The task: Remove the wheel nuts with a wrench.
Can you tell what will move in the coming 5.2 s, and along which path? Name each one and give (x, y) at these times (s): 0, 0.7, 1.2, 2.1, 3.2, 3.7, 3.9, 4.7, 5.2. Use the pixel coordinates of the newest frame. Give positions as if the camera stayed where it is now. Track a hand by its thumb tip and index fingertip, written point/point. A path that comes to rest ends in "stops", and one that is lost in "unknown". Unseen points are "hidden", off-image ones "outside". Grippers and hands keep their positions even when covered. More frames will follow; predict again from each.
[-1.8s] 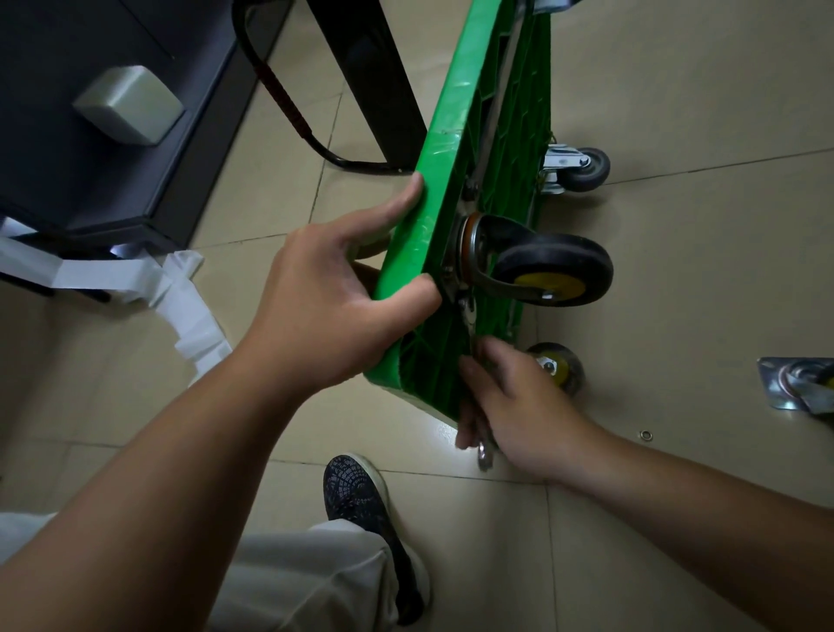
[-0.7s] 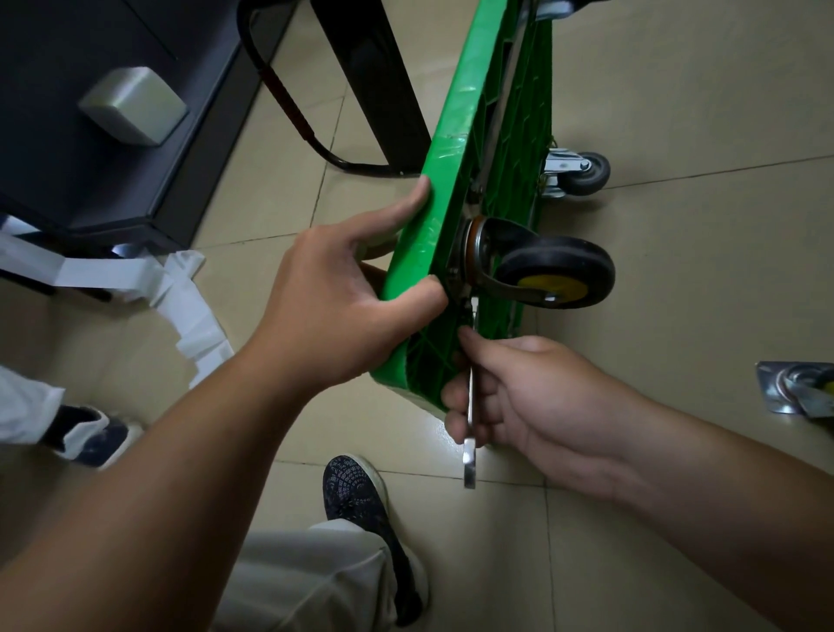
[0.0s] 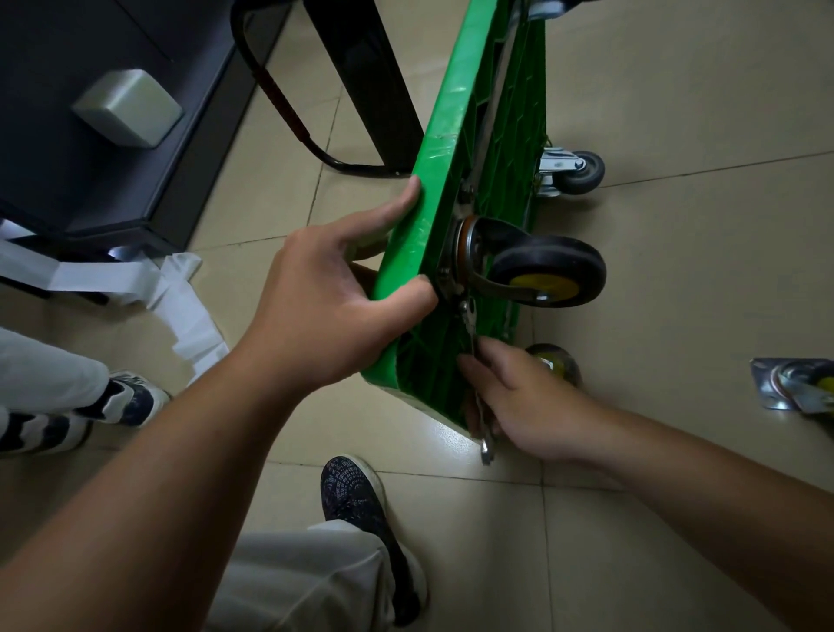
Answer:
silver open-end wrench: (478, 384) (466, 401) (483, 387) (605, 471) hidden hidden hidden hidden (619, 522)
green platform trolley: (472, 195) (469, 197) (470, 201) (488, 204) (468, 205) (473, 204) stops
small steel nut: (465, 304) (465, 303) (466, 306) (463, 309) (463, 309) (463, 293) (465, 304) (466, 303) (580, 399)
right hand: (460, 356)/(459, 380) (456, 342)/(442, 384) (460, 354)/(461, 381) (615, 509)/(615, 471) (527, 350)/(525, 373) (470, 302)/(474, 316) (466, 316)/(471, 304) (466, 316)/(474, 303) (567, 387)/(577, 380)

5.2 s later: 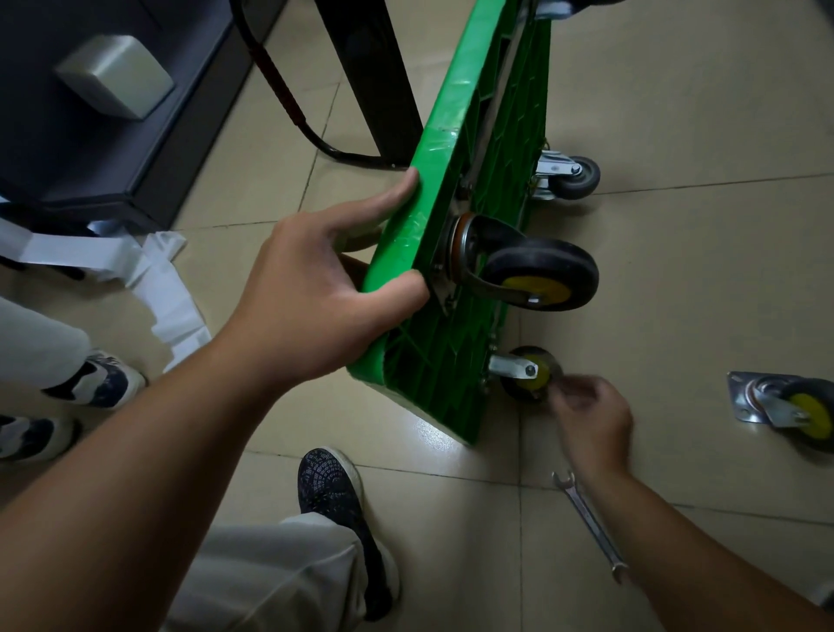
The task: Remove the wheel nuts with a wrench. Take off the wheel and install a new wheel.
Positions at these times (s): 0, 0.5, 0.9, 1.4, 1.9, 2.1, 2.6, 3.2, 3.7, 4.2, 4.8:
silver open-end wrench: (590, 524) (590, 524) (590, 524) (571, 502) (595, 415) (597, 283) (387, 303) (354, 254) (354, 215) (309, 193) (307, 196)
green platform trolley: (469, 193) (486, 184) (485, 189) (489, 187) (471, 177) (453, 197) (392, 213) (377, 192) (363, 174) (379, 221) (374, 217)
small steel nut: (562, 402) (621, 458) (612, 453) stops
small steel nut: hidden hidden hidden hidden hidden hidden (297, 275) (298, 246) (298, 241) (271, 230) (266, 237)
left hand: (421, 268)/(414, 164) (418, 271)/(409, 169) (418, 270)/(409, 169) (426, 274)/(414, 171) (389, 323)/(391, 183) (336, 377)/(346, 233) (192, 350)/(209, 247) (239, 261)/(233, 184) (219, 282)/(232, 185) (244, 271)/(244, 183) (247, 262)/(248, 185)
right hand: (550, 389)/(560, 383) (615, 467)/(623, 463) (612, 458)/(624, 452) (571, 532)/(582, 518) (591, 404)/(589, 405) (595, 267)/(585, 263) (386, 317)/(397, 329) (354, 255)/(349, 263) (358, 206)/(375, 205) (321, 173)/(341, 161) (303, 175)/(346, 162)

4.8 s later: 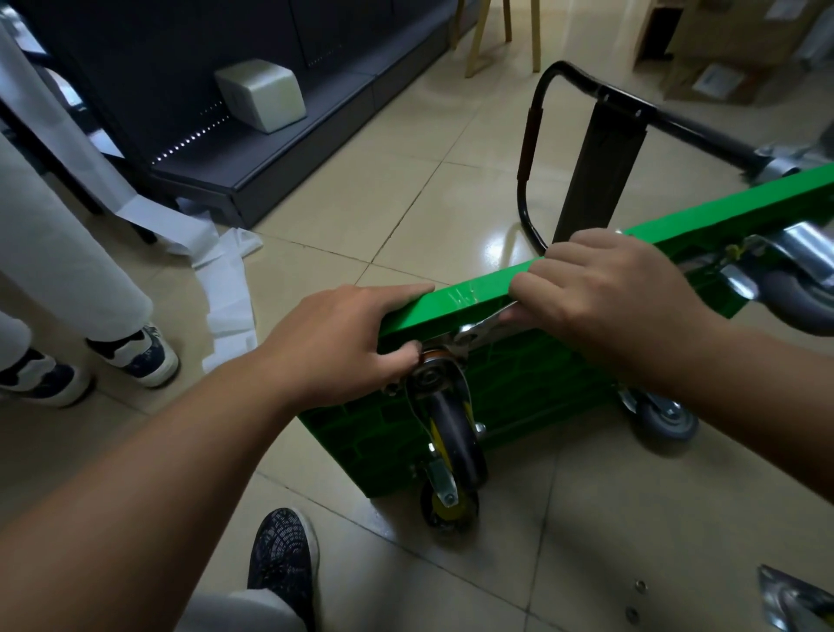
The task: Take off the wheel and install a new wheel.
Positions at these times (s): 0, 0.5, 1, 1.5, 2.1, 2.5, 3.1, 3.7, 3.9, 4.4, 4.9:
silver open-end wrench: (506, 313) (508, 321) (517, 305) (519, 314) (539, 328) (536, 326) (548, 308) (553, 298) (543, 300) (519, 307) (518, 298)
green platform trolley: (547, 345) (557, 358) (579, 345) (575, 357) (585, 310) (581, 303) (566, 337) (563, 332) (552, 341) (535, 345) (529, 336)
left hand: (417, 340)/(439, 275) (435, 321)/(437, 286) (435, 324)/(439, 288) (437, 318)/(437, 284) (437, 327)/(437, 287) (436, 322)/(436, 283) (456, 335)/(433, 296) (470, 324)/(426, 296) (470, 334)/(429, 296) (428, 308)/(429, 288) (425, 308)/(434, 284)
right hand: (507, 294)/(542, 294) (503, 297)/(541, 301) (501, 316)/(554, 282) (510, 309)/(572, 293) (521, 315)/(582, 328) (522, 314)/(577, 325) (514, 313)/(583, 290) (649, 221)/(609, 240) (627, 236)/(615, 245) (621, 234)/(607, 242) (612, 224)/(601, 233)

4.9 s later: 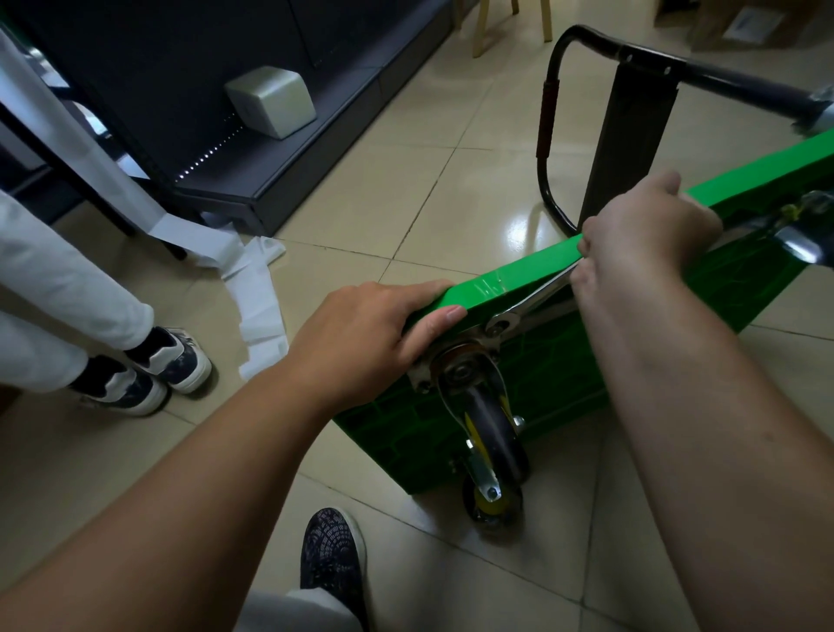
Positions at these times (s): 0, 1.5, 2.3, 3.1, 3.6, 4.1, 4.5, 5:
silver open-end wrench: (551, 285) (553, 264) (524, 281) (525, 229) (512, 296) (569, 336) (554, 328) (556, 320)
green platform trolley: (567, 326) (585, 330) (635, 282) (618, 292) (671, 286) (606, 295) (600, 290) (593, 285)
small steel nut: (499, 326) (500, 325) (495, 323) (489, 322) (482, 342) (500, 338) stops
left hand: (454, 305)/(461, 278) (442, 323)/(411, 327) (418, 320)/(427, 300) (411, 317)/(413, 307) (417, 329)/(421, 309) (459, 333)/(438, 306) stops
right hand: (651, 196)/(639, 207) (555, 163)/(562, 187) (561, 179)/(580, 184) (522, 164)/(513, 187) (508, 154)/(527, 189) (649, 285)/(676, 320) (619, 297)/(642, 316) (631, 267)/(646, 279)

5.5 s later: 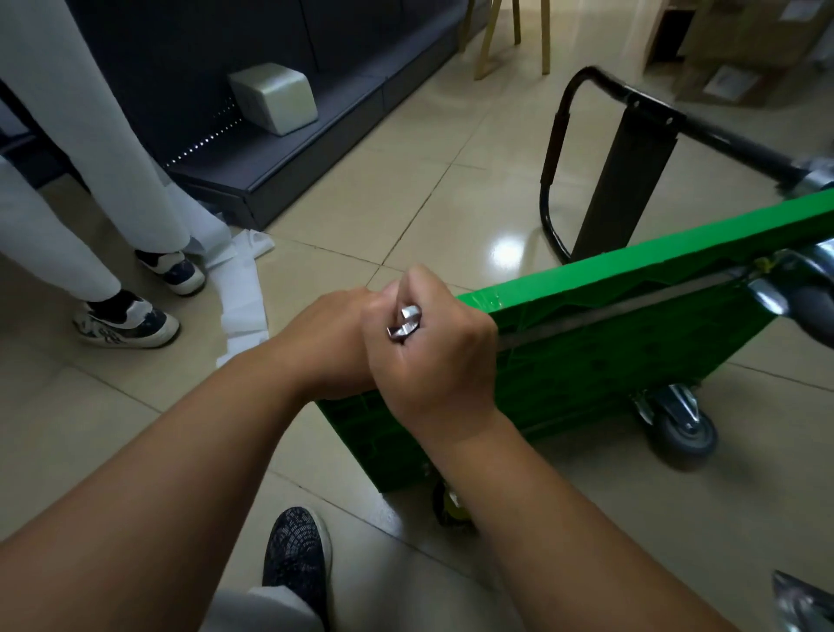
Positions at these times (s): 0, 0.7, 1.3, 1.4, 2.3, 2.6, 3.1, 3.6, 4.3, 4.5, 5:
silver open-end wrench: (407, 326) (548, 319) (534, 366) (530, 368) (526, 367) (503, 369) (534, 341) (573, 384) (495, 372) (509, 365) (544, 331)
green platform trolley: (573, 332) (554, 351) (590, 328) (594, 325) (604, 328) (604, 330) (593, 321) (594, 325) (589, 333) (590, 334) (582, 354)
left hand: (409, 344)/(395, 338) (429, 354)/(440, 297) (494, 354)/(480, 281) (501, 354)/(482, 284) (506, 348)/(480, 290) (467, 366)/(423, 326) (467, 363)/(425, 321) (470, 361)/(427, 321) (474, 360)/(431, 321) (475, 347)/(429, 322) (463, 338)/(427, 319)
right hand: (389, 292)/(407, 321) (557, 206)/(570, 253) (590, 356)/(598, 373) (583, 359)/(588, 375) (526, 370)/(538, 373) (500, 374)/(515, 371) (542, 339)/(572, 341) (573, 392)/(597, 416) (491, 379)/(490, 401) (502, 369)/(520, 389) (547, 332)/(604, 339)

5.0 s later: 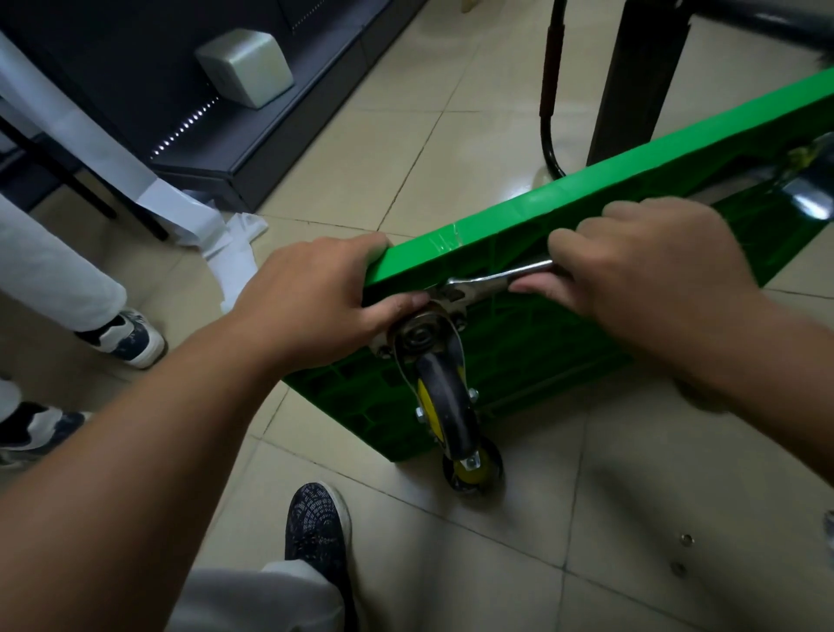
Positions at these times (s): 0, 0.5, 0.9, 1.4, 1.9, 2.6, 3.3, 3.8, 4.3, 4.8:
silver open-end wrench: (521, 272) (504, 323) (488, 327) (516, 263) (520, 322) (474, 327) (521, 269) (520, 309) (474, 324) (520, 264)
green platform trolley: (567, 293) (582, 261) (580, 264) (569, 293) (594, 261) (565, 268) (568, 297) (580, 260) (570, 266) (559, 300)
left hand: (425, 291)/(388, 276) (427, 288)/(384, 277) (425, 289)/(384, 276) (425, 290)/(384, 276) (406, 297)/(387, 256) (405, 274)/(397, 252) (423, 286)/(395, 252) (425, 286)/(395, 258) (418, 288)/(391, 258) (418, 289)/(393, 258)
right hand: (524, 272)/(595, 273) (507, 329)/(498, 346) (496, 335)/(487, 353) (532, 244)/(563, 239) (526, 334)/(515, 351) (478, 331)/(468, 347) (527, 263)/(556, 259) (525, 310)/(521, 325) (480, 325)/(470, 341) (527, 252)/(553, 247)

